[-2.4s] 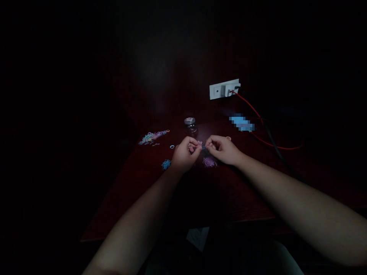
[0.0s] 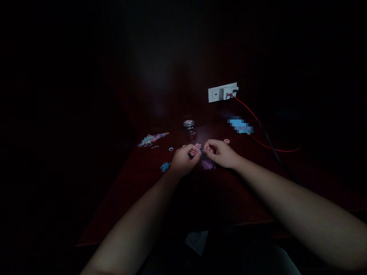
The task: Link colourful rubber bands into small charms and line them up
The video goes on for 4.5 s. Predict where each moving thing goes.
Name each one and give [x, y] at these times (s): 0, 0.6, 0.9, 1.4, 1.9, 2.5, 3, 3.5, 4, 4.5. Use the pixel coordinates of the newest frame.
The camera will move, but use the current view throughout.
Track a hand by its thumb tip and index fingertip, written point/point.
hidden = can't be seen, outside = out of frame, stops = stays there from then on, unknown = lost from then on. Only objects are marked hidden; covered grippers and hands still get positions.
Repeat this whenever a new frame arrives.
small blue rubber band piece: [202, 153] [203, 153] [202, 152] [203, 153] [204, 152] [203, 152] [204, 154] [204, 153] [204, 154] [186, 147]
left hand: [200, 154]/[200, 154] [200, 154]/[200, 154] [200, 154]/[201, 154] [201, 154]/[202, 153] [201, 153]/[201, 153] [202, 154]/[202, 154] [203, 155]/[203, 156] [203, 156]/[203, 157] [202, 155]/[202, 156] [184, 150]/[184, 151]

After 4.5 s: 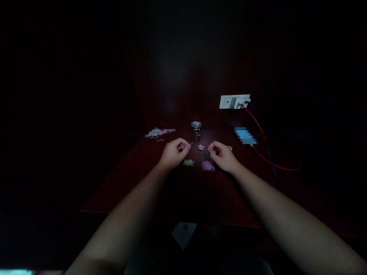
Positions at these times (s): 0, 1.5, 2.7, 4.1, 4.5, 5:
small blue rubber band piece: [191, 144] [168, 157] hidden hidden hidden hidden
left hand: [188, 147]/[188, 148] [171, 156]/[169, 154] [158, 142]/[157, 139] [202, 153]/[200, 154] stops

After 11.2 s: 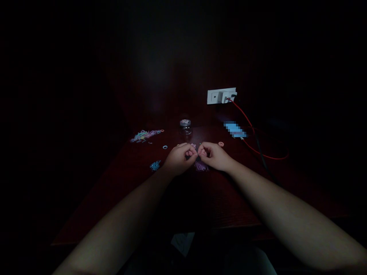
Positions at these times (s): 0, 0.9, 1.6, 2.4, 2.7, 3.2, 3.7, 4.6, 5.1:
small teal rubber band piece: [198, 155] [197, 155] [198, 155] [197, 154] [178, 152] [175, 159] [164, 147] hidden hidden
left hand: [195, 155]/[195, 156] [194, 157]/[195, 157] [194, 156]/[194, 156] [193, 154]/[193, 155] [176, 153]/[176, 153] [171, 160]/[171, 161] [161, 148]/[164, 148] [152, 148]/[153, 143] [153, 148]/[154, 144]
right hand: [200, 157]/[200, 156] [200, 155]/[200, 155] [199, 155]/[201, 155] [200, 156]/[201, 156] [200, 155]/[200, 155] [199, 154]/[201, 154] [199, 154]/[200, 154] [199, 153]/[201, 154] [202, 148]/[204, 149]

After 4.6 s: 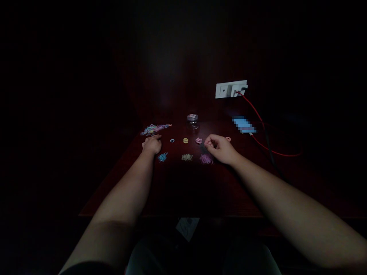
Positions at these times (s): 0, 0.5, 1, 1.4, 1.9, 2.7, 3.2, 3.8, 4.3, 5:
small purple rubber band piece: hidden hidden hidden hidden [172, 131] [200, 142] [200, 143] [201, 144] [201, 144] [201, 147]
left hand: [161, 141]/[162, 136] [162, 141]/[162, 137] [161, 140]/[159, 137] [160, 140]/[159, 137] [171, 132]/[172, 130] [199, 144]/[198, 140] [198, 145]/[198, 139] [201, 148]/[201, 144] stops
right hand: [205, 146]/[206, 147] [208, 141]/[209, 142] [212, 135]/[213, 139] [211, 137]/[211, 141] [209, 139]/[210, 142] [202, 144]/[199, 142] [203, 143]/[203, 144] [202, 144]/[203, 146] [203, 144]/[203, 146] [201, 150]/[201, 146]

